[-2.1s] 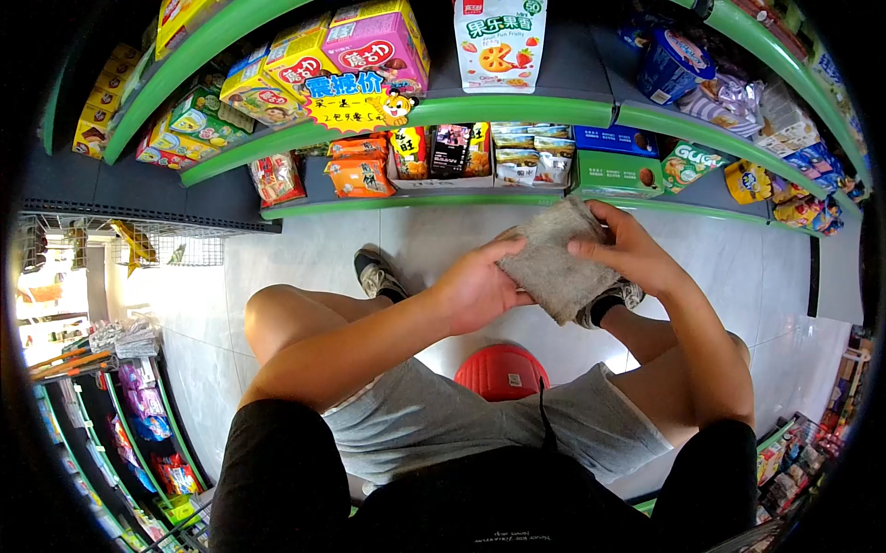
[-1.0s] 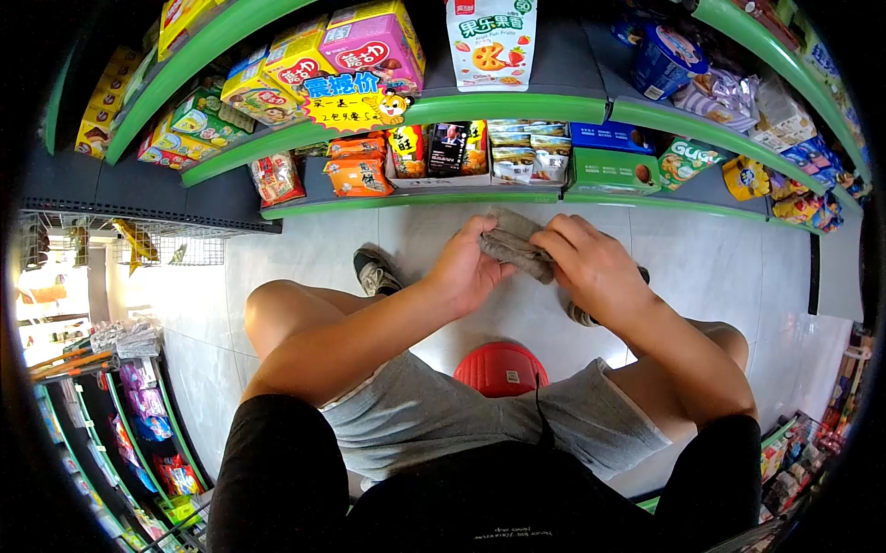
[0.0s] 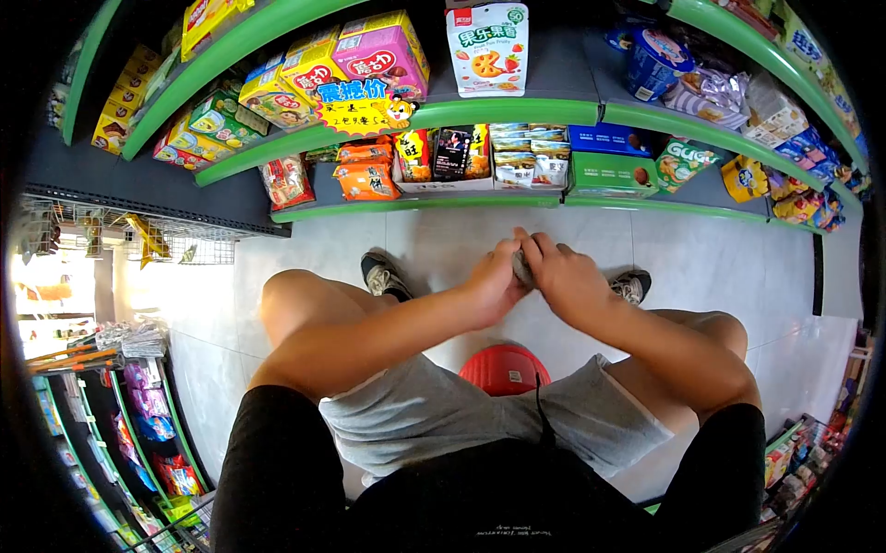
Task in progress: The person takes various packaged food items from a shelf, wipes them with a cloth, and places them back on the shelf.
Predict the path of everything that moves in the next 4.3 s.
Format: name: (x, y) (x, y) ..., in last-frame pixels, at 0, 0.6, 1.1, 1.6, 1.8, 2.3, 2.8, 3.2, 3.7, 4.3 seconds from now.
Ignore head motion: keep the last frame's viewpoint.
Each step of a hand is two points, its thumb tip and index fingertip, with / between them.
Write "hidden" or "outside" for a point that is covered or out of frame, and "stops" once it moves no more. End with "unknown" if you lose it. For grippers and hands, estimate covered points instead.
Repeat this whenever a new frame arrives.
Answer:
gray cleaning cloth: (523, 265) (621, 204) (603, 214) (598, 196) (610, 216) (639, 222) (614, 225) (611, 222) (681, 145) (741, 144)
blue mini Oreo cup: (656, 65) (656, 65) (656, 65) (656, 65) (656, 65) (656, 65) (656, 65) (656, 65) (656, 65) (670, 77)
red plastic stool: (504, 372) (518, 374) (513, 371) (538, 368) stops
left hand: (515, 238)/(536, 245) (501, 402)/(507, 380) (501, 399)/(512, 369) (526, 398)/(536, 368) (556, 373)/(558, 361) outside unknown
right hand: (547, 281)/(524, 229) (650, 232)/(633, 183) (633, 222)/(617, 194) (619, 199)/(608, 184) (637, 236)/(622, 215) (654, 252)/(644, 221) (632, 253)/(619, 216) (630, 242)/(618, 210) (686, 170)/(688, 149) (753, 146)/(741, 117)

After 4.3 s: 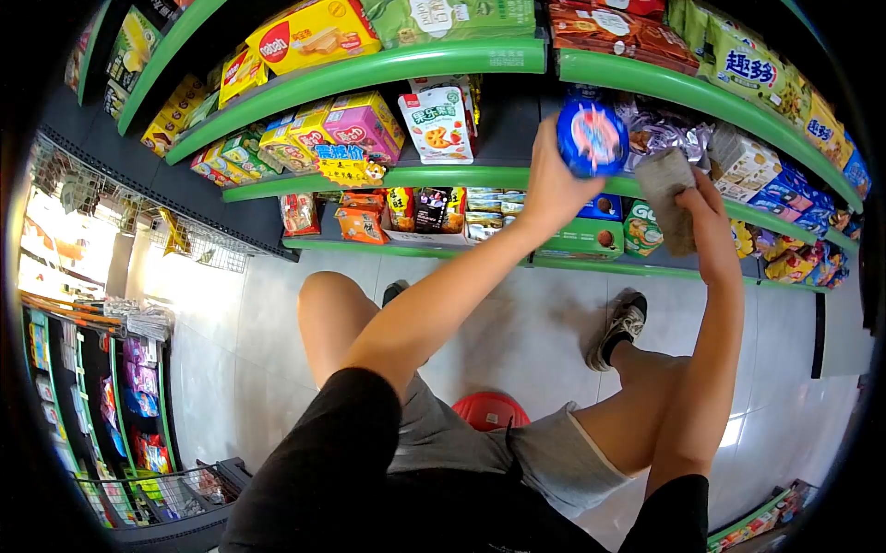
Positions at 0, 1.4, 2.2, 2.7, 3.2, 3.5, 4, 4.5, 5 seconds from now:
gray cleaning cloth: (669, 196) (491, 246) (478, 255) (461, 287) (497, 261) (497, 257) (506, 258) (511, 264) (510, 248)
blue mini Oreo cup: (591, 138) (491, 299) (483, 294) (481, 267) (473, 275) (470, 274) (472, 277) (469, 277) (484, 269)
left hand: (605, 174)/(567, 118) (488, 326)/(484, 261) (496, 313)/(481, 262) (493, 299)/(481, 250) (466, 253)/(479, 248) (465, 258)/(473, 250) (449, 246)/(479, 251) (431, 236)/(483, 249) (473, 259)/(475, 250)
right hand: (677, 196)/(675, 169) (473, 246)/(494, 239) (481, 270)/(485, 233) (458, 300)/(463, 267) (488, 248)/(504, 244) (475, 253)/(497, 240) (491, 236)/(496, 238) (504, 230)/(493, 238) (489, 238)/(502, 229)

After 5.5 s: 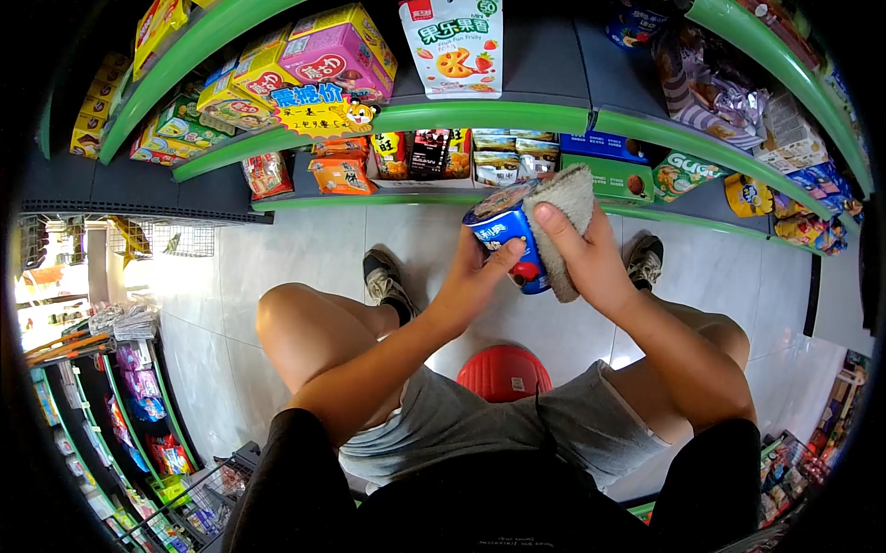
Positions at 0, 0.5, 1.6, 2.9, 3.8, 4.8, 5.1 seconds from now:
gray cleaning cloth: (562, 221) (579, 235) (575, 217) (561, 226) (569, 212) (548, 222) (537, 243)
blue mini Oreo cup: (512, 241) (527, 254) (521, 247) (509, 237) (495, 210) (487, 200) (489, 204)
left hand: (517, 238)/(504, 205) (495, 242)/(518, 226) (529, 258)/(508, 210) (521, 240)/(506, 208) (465, 189)/(512, 193) (467, 187)/(497, 187) (479, 195)/(507, 199)
right hand: (542, 210)/(542, 189) (576, 183)/(546, 197) (553, 208)/(554, 180) (537, 220)/(551, 190) (576, 173)/(564, 171) (550, 240)/(563, 197) (526, 265)/(541, 217)

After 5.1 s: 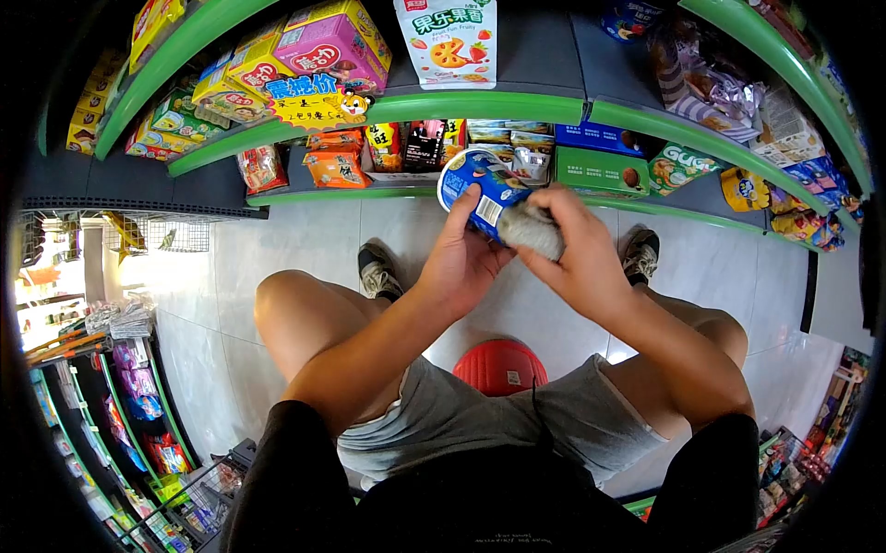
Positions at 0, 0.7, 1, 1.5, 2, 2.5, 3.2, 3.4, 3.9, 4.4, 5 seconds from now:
gray cleaning cloth: (532, 231) (594, 205) (576, 209) (599, 220) (611, 214) (639, 83) (600, 74) (614, 76) (645, 79) (632, 62) (632, 67)
blue mini Oreo cup: (483, 192) (486, 187) (493, 194) (490, 183) (543, 183) (597, 33) (566, 35) stops
left hand: (473, 184)/(501, 188) (445, 172)/(505, 185) (460, 177)/(511, 187) (478, 191)/(490, 165) (517, 207)/(512, 148) (579, 77)/(556, 13) (545, 73)/(526, 15) (557, 73)/(527, 10) (558, 151)/(527, 81) (572, 261)/(579, 246) (563, 251)/(569, 239)
right hand: (521, 254)/(535, 205) (600, 174)/(598, 148) (536, 221)/(565, 170) (570, 227)/(570, 201) (570, 227)/(574, 191) (606, 84)/(619, 49) (571, 77)/(602, 45) (591, 78)/(611, 56) (667, 26)/(659, 30) (653, 5)/(641, 5) (663, 6)/(663, 11)

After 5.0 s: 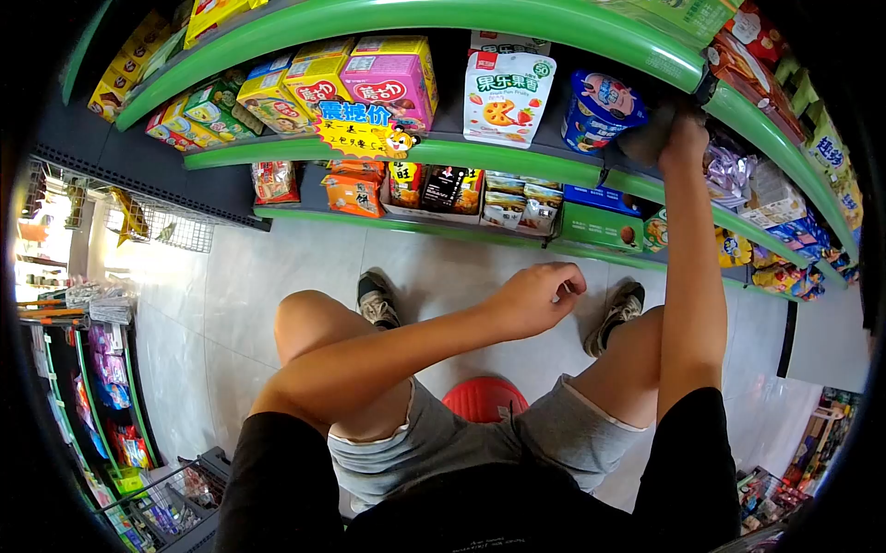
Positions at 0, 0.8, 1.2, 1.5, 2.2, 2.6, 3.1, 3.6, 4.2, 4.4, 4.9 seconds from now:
gray cleaning cloth: (645, 140) (685, 304) (633, 329) (633, 270) (589, 249) (564, 270) (586, 254) (585, 238) (591, 233) (592, 237) (600, 251)
blue mini Oreo cup: hidden (657, 218) (561, 285) (533, 270) (516, 258) (515, 283) (530, 297) (531, 280) (552, 274) (547, 273) (531, 239)
left hand: (572, 298)/(578, 288) (547, 238)/(574, 266) (519, 228)/(560, 250) (501, 235)/(532, 251) (482, 228)/(507, 240) (497, 245)/(511, 257) (508, 256)/(520, 271) (499, 250)/(517, 259) (529, 259)/(541, 274) (530, 260)/(539, 271) (516, 236)/(517, 242)
right hand: (681, 88)/(679, 90) (694, 248)/(695, 245) (615, 300)/(612, 293) (645, 227)/(612, 229) (596, 252)/(603, 216) (542, 289)/(561, 239) (577, 251)/(576, 235) (576, 254)/(599, 215) (576, 267)/(594, 215) (569, 267)/(592, 213) (602, 228)/(593, 220)

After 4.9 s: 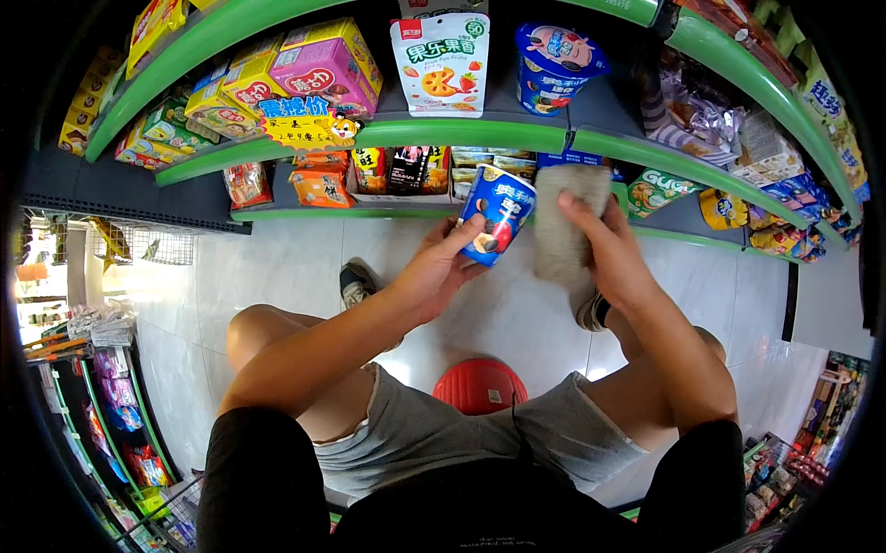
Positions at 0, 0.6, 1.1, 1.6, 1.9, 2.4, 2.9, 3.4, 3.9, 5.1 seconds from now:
gray cleaning cloth: (568, 221) (567, 230) (570, 235) (575, 224) (564, 228) (583, 235) (594, 221) (566, 225) (582, 228) (569, 232)
blue mini Oreo cup: (494, 214) (511, 233) (522, 230) (522, 214) (511, 226) (527, 245) (540, 223) (511, 229) (526, 247) (509, 239)
left hand: (473, 214)/(481, 219) (536, 253)/(505, 225) (528, 245)/(508, 205) (510, 217)/(491, 189) (530, 237)/(499, 190) (517, 248)/(512, 208) (510, 224)/(500, 201) (523, 240)/(497, 198) (502, 244)/(506, 216) (480, 215)/(508, 214)
right hand: (564, 196)/(559, 187) (555, 200)/(543, 199) (580, 193)/(543, 196) (574, 185)/(544, 189) (536, 220)/(540, 196) (577, 194)/(557, 193) (585, 182)/(563, 181) (538, 215)/(545, 188) (572, 182)/(533, 195) (554, 198)/(540, 198)

